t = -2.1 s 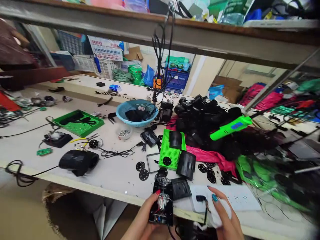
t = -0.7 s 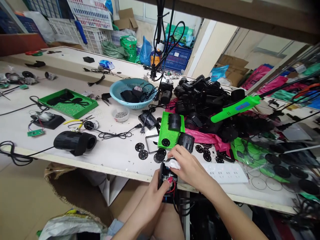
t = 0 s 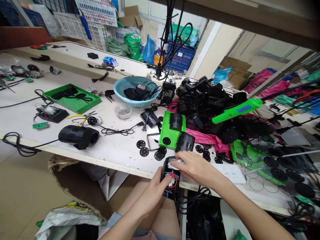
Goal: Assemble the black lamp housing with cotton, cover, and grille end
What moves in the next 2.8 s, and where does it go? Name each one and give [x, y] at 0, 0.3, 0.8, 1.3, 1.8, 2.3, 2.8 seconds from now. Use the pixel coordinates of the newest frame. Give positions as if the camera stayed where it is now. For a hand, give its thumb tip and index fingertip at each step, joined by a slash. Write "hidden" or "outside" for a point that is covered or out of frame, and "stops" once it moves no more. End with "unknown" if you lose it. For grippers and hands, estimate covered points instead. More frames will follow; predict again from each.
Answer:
white cotton wad: [176, 163] [179, 168] [180, 161] [180, 166] [180, 167] [181, 163] [187, 155]
left hand: [173, 174]/[174, 164] [180, 176]/[180, 167] [178, 174]/[180, 167] [176, 173]/[180, 169] [176, 175]/[179, 165] [179, 173]/[180, 164] [168, 167]/[172, 169]
right hand: [182, 166]/[173, 165] [185, 164]/[177, 166] [179, 161]/[180, 163] [182, 164]/[182, 169] [182, 166]/[183, 171] [180, 161]/[180, 165] [189, 155]/[191, 158]

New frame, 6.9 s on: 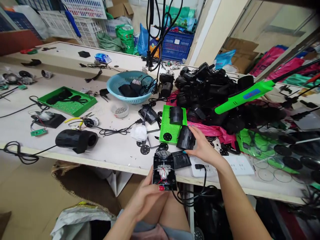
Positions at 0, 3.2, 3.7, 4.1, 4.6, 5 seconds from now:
black lamp housing with cord: [164, 171] [164, 178] [153, 166] [155, 170] [155, 174] [164, 184]
curved black housing cover: [186, 138] [169, 181] [156, 170] [157, 174] [157, 178] [166, 188]
left hand: [161, 189]/[163, 162] [163, 176]/[160, 163] [151, 163]/[152, 155] [154, 165]/[153, 158] [157, 170]/[155, 164] [169, 188]/[164, 172]
right hand: [186, 149]/[188, 126] [161, 203]/[160, 166] [179, 191]/[176, 171] [179, 189]/[176, 195] [178, 192]/[175, 195] [170, 186]/[166, 172]

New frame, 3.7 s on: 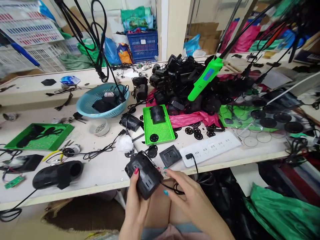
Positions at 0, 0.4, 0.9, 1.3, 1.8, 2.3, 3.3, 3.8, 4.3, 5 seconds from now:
black lamp housing with cord: [143, 174] [144, 178] [146, 182] [155, 189] [155, 194] [160, 191] [146, 177] [149, 176] [160, 176] [165, 190]
curved black housing cover: [146, 177] [147, 181] [149, 184] [157, 191] [157, 197] [163, 200] [150, 179] [152, 179] [162, 180] [165, 194]
left hand: [140, 171]/[141, 163] [143, 173]/[142, 166] [146, 177]/[145, 171] [158, 191]/[155, 176] [152, 189]/[148, 176] [155, 183]/[150, 172] [143, 172]/[145, 169] [148, 173]/[148, 171] [164, 178]/[151, 168] [178, 200]/[168, 172]
right hand: [170, 190]/[163, 171] [171, 188]/[169, 196] [171, 191]/[169, 195] [159, 189]/[156, 175] [156, 199]/[157, 187] [161, 188]/[159, 176] [169, 190]/[163, 191] [173, 183]/[170, 184] [171, 160]/[164, 164] [153, 189]/[152, 181]

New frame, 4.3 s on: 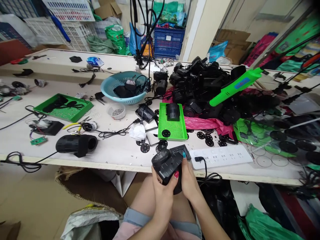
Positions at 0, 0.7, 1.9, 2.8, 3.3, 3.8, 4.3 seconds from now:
black lamp housing with cord: [170, 168] [178, 181] [178, 190] [181, 189] [185, 190] [181, 190] [183, 186]
curved black housing cover: [171, 173] [177, 185] [176, 191] [178, 195] [181, 196] [177, 196] [179, 188]
left hand: [176, 170]/[162, 159] [187, 194]/[180, 167] [188, 201]/[176, 170] [184, 201]/[171, 170] [193, 206]/[176, 173] [189, 207]/[182, 180] [191, 201]/[179, 169]
right hand: [184, 156]/[174, 159] [168, 177]/[167, 170] [173, 182]/[167, 165] [179, 188]/[178, 169] [183, 190]/[180, 168] [176, 191]/[174, 172] [183, 175]/[180, 161]

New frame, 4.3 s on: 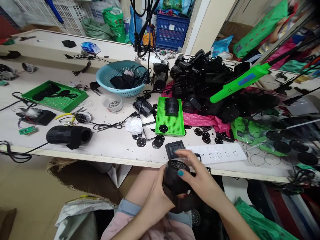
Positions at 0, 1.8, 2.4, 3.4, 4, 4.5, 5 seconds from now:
black lamp housing with cord: [177, 181] [169, 182] [170, 180] [185, 196] [184, 185] [169, 178] [161, 161]
curved black housing cover: [174, 183] [166, 185] [166, 185] [180, 196] [182, 185] [170, 173] [164, 168]
left hand: [185, 197]/[174, 165] [158, 161]/[173, 163] [175, 173]/[174, 164] [194, 220]/[185, 170] [192, 199]/[185, 172] [171, 180]/[179, 173] [156, 159]/[168, 157]
right hand: [178, 171]/[176, 157] [173, 175]/[176, 198] [176, 183]/[183, 204] [174, 157]/[176, 172] [182, 154]/[175, 166] [194, 160]/[184, 154] [182, 188]/[181, 186]

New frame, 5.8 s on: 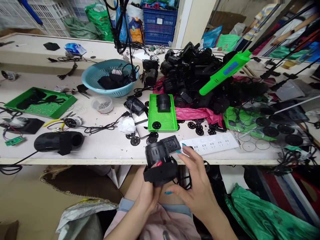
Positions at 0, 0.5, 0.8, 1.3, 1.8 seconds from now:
black lamp housing with cord: [163, 169] [170, 177] [155, 163] [159, 162] [143, 159]
curved black housing cover: [164, 171] [170, 176] [152, 165] [158, 165] [143, 162]
right hand: [168, 184]/[177, 155] [176, 151]/[171, 145] [165, 172]/[168, 151] [166, 178]/[169, 153] [149, 170]/[148, 149]

